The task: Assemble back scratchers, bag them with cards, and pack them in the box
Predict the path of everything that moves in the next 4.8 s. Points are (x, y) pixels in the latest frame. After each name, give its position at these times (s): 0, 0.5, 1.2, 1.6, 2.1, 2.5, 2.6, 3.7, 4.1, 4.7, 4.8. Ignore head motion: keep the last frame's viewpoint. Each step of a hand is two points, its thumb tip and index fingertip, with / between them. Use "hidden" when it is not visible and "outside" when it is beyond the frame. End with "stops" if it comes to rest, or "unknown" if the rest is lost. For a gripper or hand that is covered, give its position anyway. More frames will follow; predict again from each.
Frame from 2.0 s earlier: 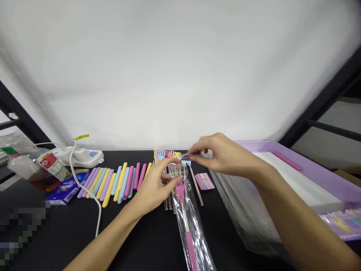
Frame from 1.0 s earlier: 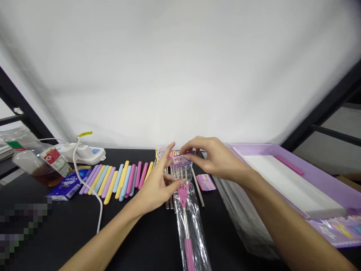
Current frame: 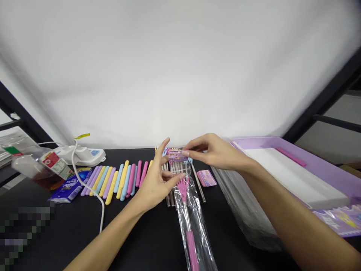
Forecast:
pink back scratcher in clear bag: (190, 232) (187, 229) (187, 227) (202, 203) (285, 152) (268, 180) (270, 181) (267, 181) hidden hidden hidden
small pink printed card: (178, 155) (177, 159) (176, 159) (158, 146) (266, 105) (258, 141) (257, 141) (252, 142) hidden hidden hidden
left hand: (186, 174)/(166, 139) (185, 172)/(167, 139) (182, 170)/(170, 144) (168, 152)/(155, 143) (238, 139)/(230, 129) (270, 173)/(269, 167) (266, 171)/(267, 166) (258, 169)/(269, 158) (193, 148)/(195, 143) (181, 177)/(184, 175) (184, 178)/(186, 174)
right hand: (183, 154)/(181, 159) (183, 156)/(179, 154) (182, 156)/(182, 152) (184, 181)/(194, 170) (279, 149)/(274, 144) (264, 173)/(256, 166) (267, 175)/(256, 167) (266, 169)/(260, 163) (217, 137)/(213, 134) (189, 168)/(187, 163) (188, 168)/(187, 163)

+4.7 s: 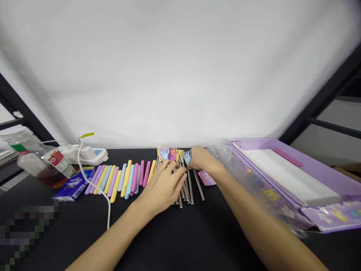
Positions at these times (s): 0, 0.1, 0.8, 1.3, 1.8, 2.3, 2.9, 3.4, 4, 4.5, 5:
metal scratcher rod with blue claw: (197, 181) (196, 180) (189, 162) (191, 162) (190, 161) (195, 157) (217, 146) (228, 144) (222, 161) (207, 157) (205, 160)
light blue handle grip: (130, 181) (130, 181) (130, 181) (130, 181) (126, 192) (149, 151) (181, 170) (178, 170) (182, 174) (174, 167) (177, 168)
left hand: (185, 176)/(187, 174) (188, 177)/(189, 173) (136, 166)/(135, 165) (132, 168)/(135, 162) (133, 169)/(134, 161) (154, 151)/(158, 137) (187, 169)/(190, 161) (186, 169)/(187, 164) (191, 175)/(193, 174) (182, 168)/(184, 162) (179, 170)/(184, 163)
right hand: (191, 168)/(189, 163) (190, 168)/(189, 163) (186, 154)/(187, 145) (188, 152)/(189, 143) (188, 152)/(189, 143) (193, 146)/(192, 130) (224, 134)/(221, 138) (235, 133)/(232, 140) (215, 140)/(218, 163) (204, 145)/(203, 156) (201, 154)/(203, 158)

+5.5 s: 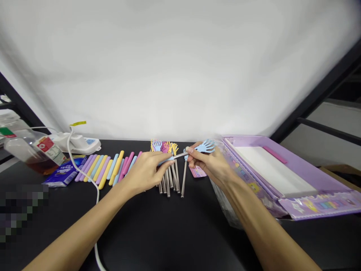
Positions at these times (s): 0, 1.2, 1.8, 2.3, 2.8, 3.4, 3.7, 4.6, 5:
metal scratcher rod with blue claw: (191, 152) (197, 144) (203, 144) (204, 142) (203, 141) (189, 146) (205, 139) (192, 141) (204, 142)
light blue handle grip: (161, 162) (126, 172) (112, 171) (102, 162) (82, 156) (92, 165) (112, 149) hidden hidden
left hand: (174, 160)/(174, 162) (173, 156)/(171, 151) (176, 154)/(176, 148) (161, 149)/(163, 150) (157, 147)/(160, 145) (163, 150)/(168, 144) (157, 147)/(158, 142) (156, 147)/(156, 144) (165, 150)/(167, 147)
right hand: (187, 147)/(190, 151) (201, 136)/(201, 140) (203, 136)/(202, 142) (209, 129)/(205, 140) (227, 124)/(214, 139) (201, 133)/(192, 143) (230, 125)/(226, 138) (233, 122)/(225, 136) (202, 131)/(195, 143)

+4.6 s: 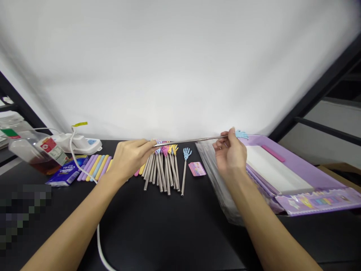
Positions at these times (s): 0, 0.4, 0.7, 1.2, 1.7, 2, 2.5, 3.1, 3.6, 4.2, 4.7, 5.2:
metal scratcher rod with blue claw: (192, 141) (203, 142) (193, 141) (201, 140) (206, 138) (218, 119) (225, 121) (211, 126) (202, 139) (198, 134) (213, 143) (197, 136)
light blue handle grip: hidden hidden hidden (105, 138) (106, 148) (105, 122) (114, 114) (137, 120) (170, 134) hidden hidden (116, 135)
left hand: (156, 147)/(157, 144) (165, 149)/(167, 146) (152, 142)/(154, 141) (161, 139)/(164, 136) (174, 142)/(178, 139) (170, 124)/(169, 122) (135, 117)/(133, 117) (148, 123)/(149, 127) (185, 134)/(185, 137) (146, 139)/(144, 142) (149, 145)/(144, 148) (180, 136)/(177, 140)
right hand: (231, 123)/(223, 136) (201, 131)/(194, 143) (238, 125)/(219, 139) (270, 130)/(253, 137) (301, 116)/(275, 129) (350, 105)/(325, 107) (344, 119)/(337, 120) (257, 119)/(258, 125) (209, 134)/(211, 137) (260, 120)/(259, 133) (302, 140)/(298, 141) (232, 127)/(234, 134)

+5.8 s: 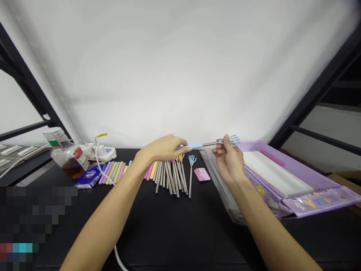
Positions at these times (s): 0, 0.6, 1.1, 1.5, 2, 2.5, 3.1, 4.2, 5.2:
metal scratcher rod with blue claw: (219, 142) (209, 146) (211, 145) (216, 141) (215, 143) (204, 140) (209, 147) (197, 147) (192, 140)
light blue handle grip: (190, 147) (180, 143) (172, 141) (165, 139) (188, 146) (171, 160) (181, 168) (192, 174) (221, 153)
clear plastic sleeve bag: hidden hidden hidden hidden hidden (227, 176) (228, 179) (209, 160) (161, 122)
left hand: (195, 151)/(185, 158) (174, 155)/(166, 160) (168, 147)/(167, 150) (176, 142)/(174, 143) (201, 148)/(196, 150) (198, 150)/(194, 154) (207, 158)/(201, 162) (203, 146)/(199, 146) (178, 134)/(166, 112)
right hand: (222, 133)/(219, 142) (263, 134)/(254, 141) (278, 135)/(266, 144) (254, 132)/(246, 140) (219, 137)/(212, 141) (225, 141)/(223, 137) (231, 160)/(225, 155) (193, 159)/(193, 157) (211, 149)/(210, 151)

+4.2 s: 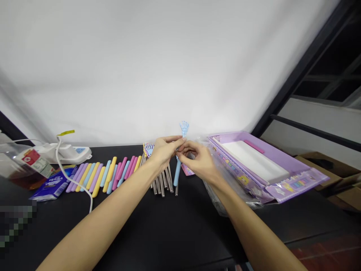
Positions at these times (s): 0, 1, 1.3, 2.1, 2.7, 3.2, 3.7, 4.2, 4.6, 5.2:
metal scratcher rod with blue claw: (182, 141) (177, 134) (187, 142) (185, 139) (186, 133) (188, 134) (188, 133) (183, 136) (183, 135) (171, 131)
light blue handle grip: (178, 171) (208, 146) (220, 148) (217, 148) (216, 144) (216, 147) (217, 143) (210, 147) (210, 147) (197, 147)
clear plastic sleeve bag: (195, 154) (138, 114) (139, 115) (141, 117) (137, 121) (136, 121) (136, 120) (136, 119) (138, 127) (163, 127)
left hand: (189, 139)/(185, 139) (161, 128)/(146, 102) (159, 122)/(154, 108) (171, 130)/(167, 118) (162, 125)/(160, 117) (163, 123)/(160, 117) (164, 127)/(164, 123) (169, 128)/(165, 121) (170, 127)/(165, 119) (184, 138)/(182, 126)
right hand: (178, 154)/(179, 152) (198, 143)/(197, 144) (209, 147)/(208, 147) (208, 144)/(209, 145) (208, 142)/(214, 143) (209, 141)/(213, 144) (209, 142)/(214, 143) (205, 140)/(209, 145) (205, 141)/(208, 145) (195, 143)/(207, 149)

